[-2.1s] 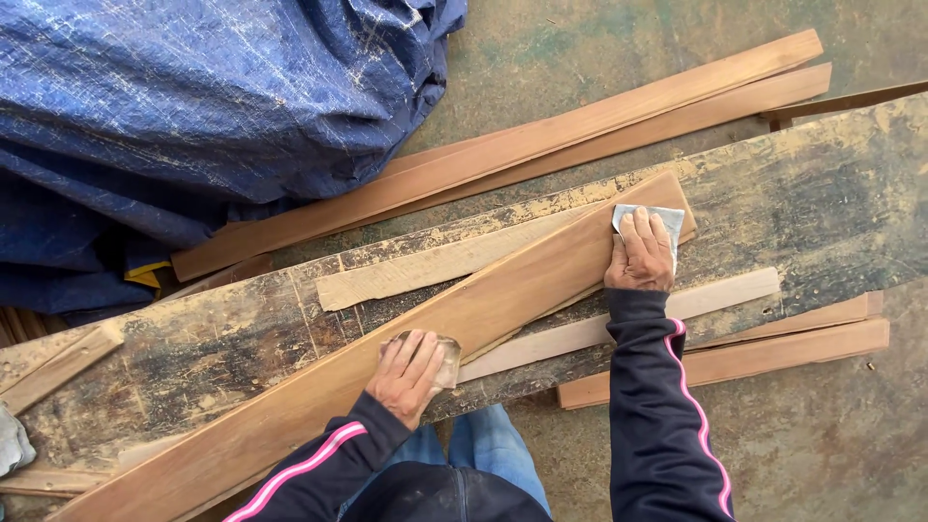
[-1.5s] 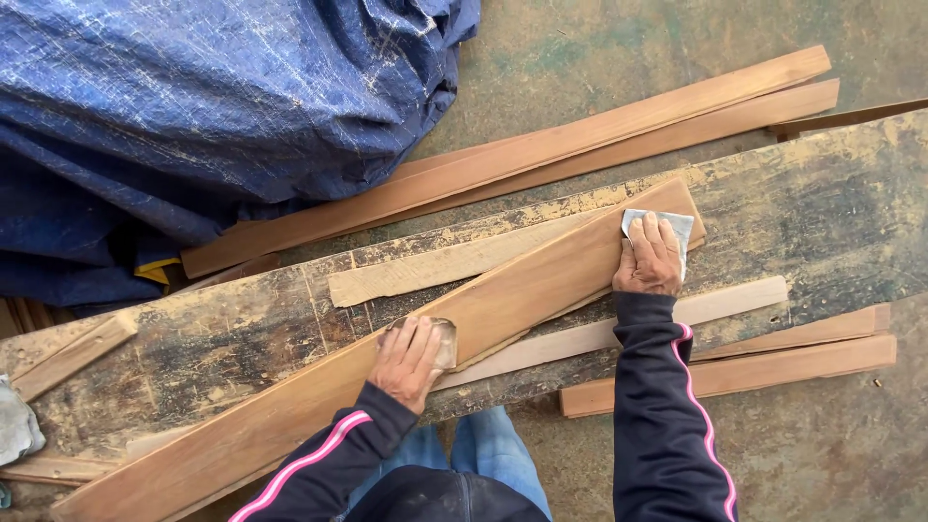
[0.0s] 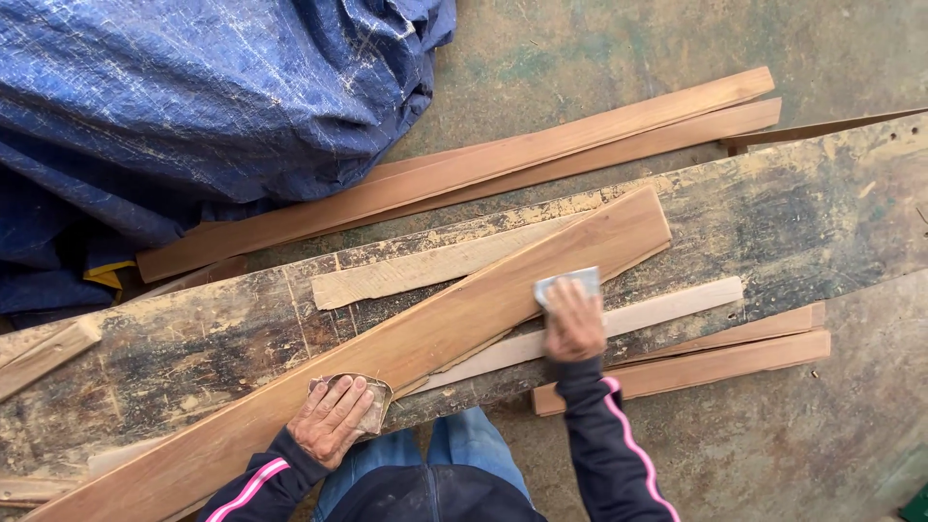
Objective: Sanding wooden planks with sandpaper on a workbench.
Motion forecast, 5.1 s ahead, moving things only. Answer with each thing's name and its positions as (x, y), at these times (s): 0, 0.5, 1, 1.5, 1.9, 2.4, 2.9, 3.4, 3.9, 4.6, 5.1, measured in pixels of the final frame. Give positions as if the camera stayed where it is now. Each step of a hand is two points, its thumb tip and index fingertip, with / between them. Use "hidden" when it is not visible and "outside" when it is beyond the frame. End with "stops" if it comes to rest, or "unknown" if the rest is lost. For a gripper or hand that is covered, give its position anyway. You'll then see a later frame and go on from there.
light grey sandpaper piece: (568, 291) (565, 298) (562, 268) (437, 342) (602, 250) (444, 331) (364, 378) (356, 417) (317, 417) (471, 315) (710, 216)
worn brown sandpaper pad: (357, 403) (356, 400) (360, 404) (362, 399) (366, 400) (228, 458) (224, 458) (222, 459) (220, 459) (303, 410) (631, 242)
left hand: (361, 426)/(366, 390) (360, 425)/(367, 390) (362, 426)/(367, 391) (365, 427)/(369, 391) (366, 433)/(370, 396) (231, 490)/(231, 453) (230, 488)/(227, 453) (231, 489)/(227, 456) (228, 487)/(225, 452) (308, 438)/(313, 399) (618, 272)/(634, 236)
right hand: (558, 305)/(552, 288) (554, 305)/(553, 287) (556, 274)/(552, 257) (438, 363)/(421, 338) (567, 258)/(570, 243) (427, 337)/(420, 320) (356, 393)/(344, 374) (355, 430)/(339, 412) (326, 429)/(302, 411) (455, 329)/(447, 308) (707, 232)/(709, 216)

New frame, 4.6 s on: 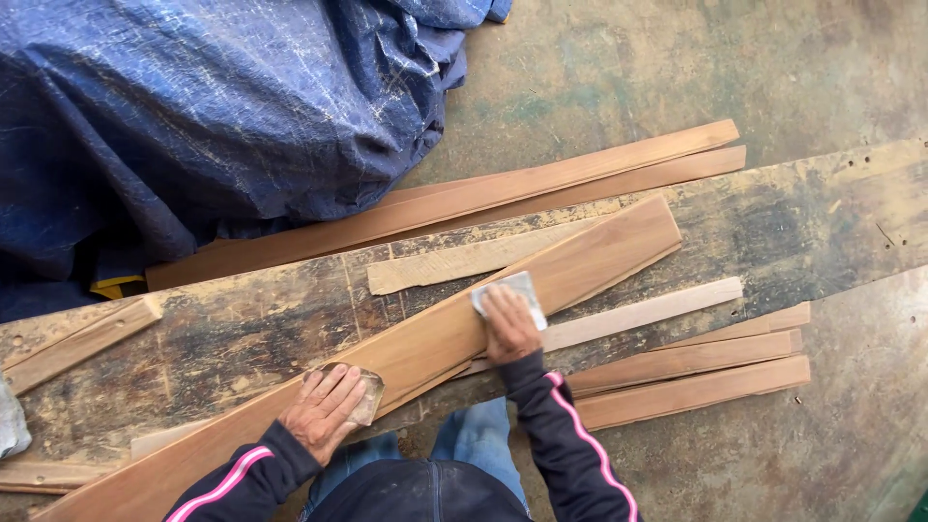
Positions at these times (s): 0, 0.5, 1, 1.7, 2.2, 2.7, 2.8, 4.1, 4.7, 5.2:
light grey sandpaper piece: (509, 302) (709, 218) (749, 233) (541, 285) (466, 339) (345, 406) (427, 358) (483, 316) (487, 327) (355, 386)
worn brown sandpaper pad: (351, 393) (642, 242) (656, 234) (296, 391) (232, 431) (238, 428) (236, 427) (228, 432) stops
left hand: (354, 421)/(362, 380) (632, 269)/(645, 237) (644, 256)/(662, 226) (332, 394)/(301, 374) (276, 432)/(234, 418) (273, 426)/(227, 417) (275, 426)/(228, 417) (267, 432)/(220, 422) stops
right hand: (494, 316)/(488, 295) (708, 231)/(708, 218) (754, 245)/(755, 231) (535, 317)/(521, 302) (484, 367)/(450, 369) (372, 432)/(339, 430) (439, 385)/(416, 378) (474, 331)/(461, 317) (484, 343)/(470, 329) (370, 415)/(342, 407)

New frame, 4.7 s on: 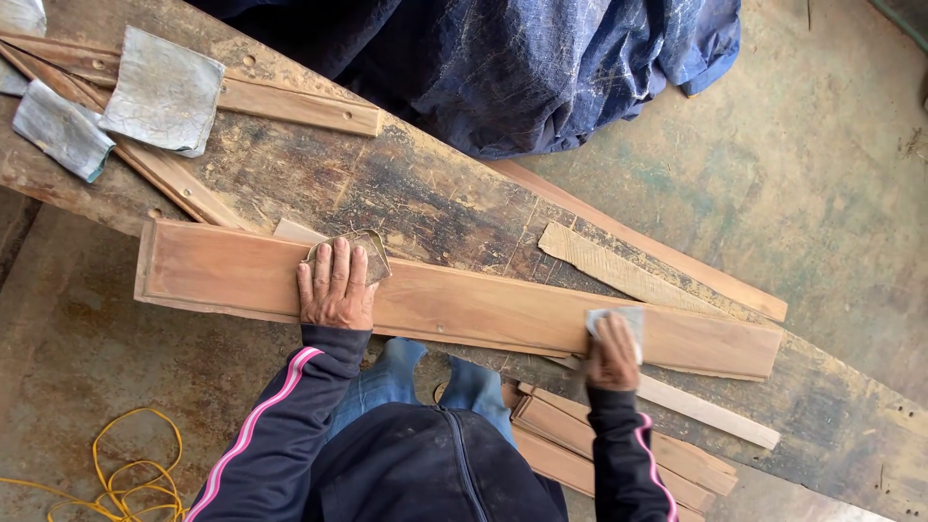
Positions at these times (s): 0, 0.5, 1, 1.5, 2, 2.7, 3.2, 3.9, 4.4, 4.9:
light grey sandpaper piece: (615, 331) (483, 299) (457, 317) (618, 354) (781, 358) (781, 352) (699, 343) (647, 333) (525, 321) (523, 341)
worn brown sandpaper pad: (352, 260) (354, 257) (354, 257) (354, 256) (598, 344) (515, 315) (435, 297) (439, 294) (440, 296) (435, 304)
left hand: (376, 284)/(359, 247) (375, 283)/(359, 246) (376, 281)/(361, 245) (374, 284)/(361, 248) (596, 364)/(609, 338) (524, 338)/(526, 309) (454, 316)/(445, 289) (461, 309)/(451, 283) (458, 317)/(450, 288) (444, 338)/(454, 293)
right hand: (599, 341)/(600, 322) (476, 331)/(465, 308) (463, 343)/(458, 318) (592, 357)/(601, 341) (746, 353)/(754, 342) (746, 346)/(755, 333) (684, 368)/(672, 350) (640, 361)/(619, 349) (519, 353)/(502, 332) (493, 350)/(518, 322)

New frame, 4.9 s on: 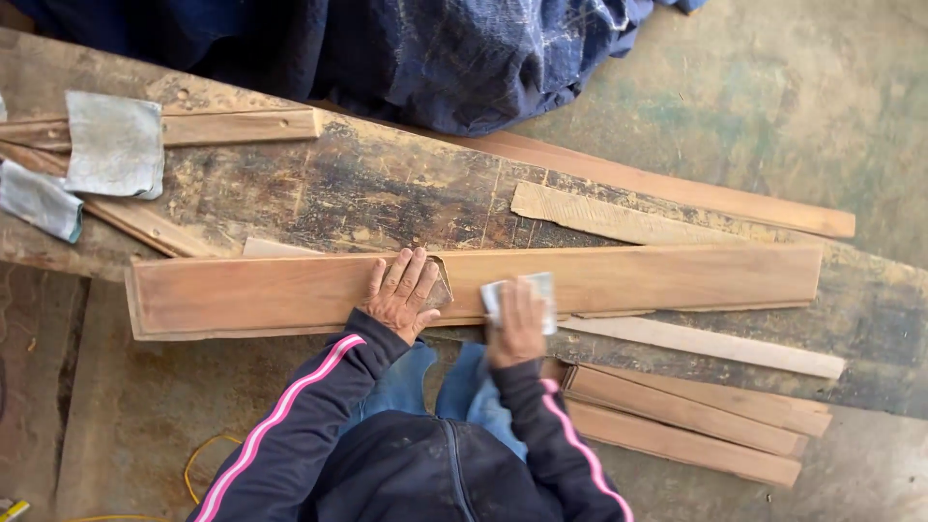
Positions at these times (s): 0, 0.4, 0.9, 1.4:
light grey sandpaper piece: (519, 302) (644, 305) (674, 288) (722, 289)
worn brown sandpaper pad: (419, 281) (425, 282) (422, 281) (524, 280)
left hand: (437, 314)/(433, 266) (435, 317)/(435, 268) (430, 314)/(430, 265) (525, 314)/(548, 272)
right hand: (492, 317)/(509, 283) (604, 304)/(623, 282) (635, 289)/(652, 267) (697, 290)/(715, 269)

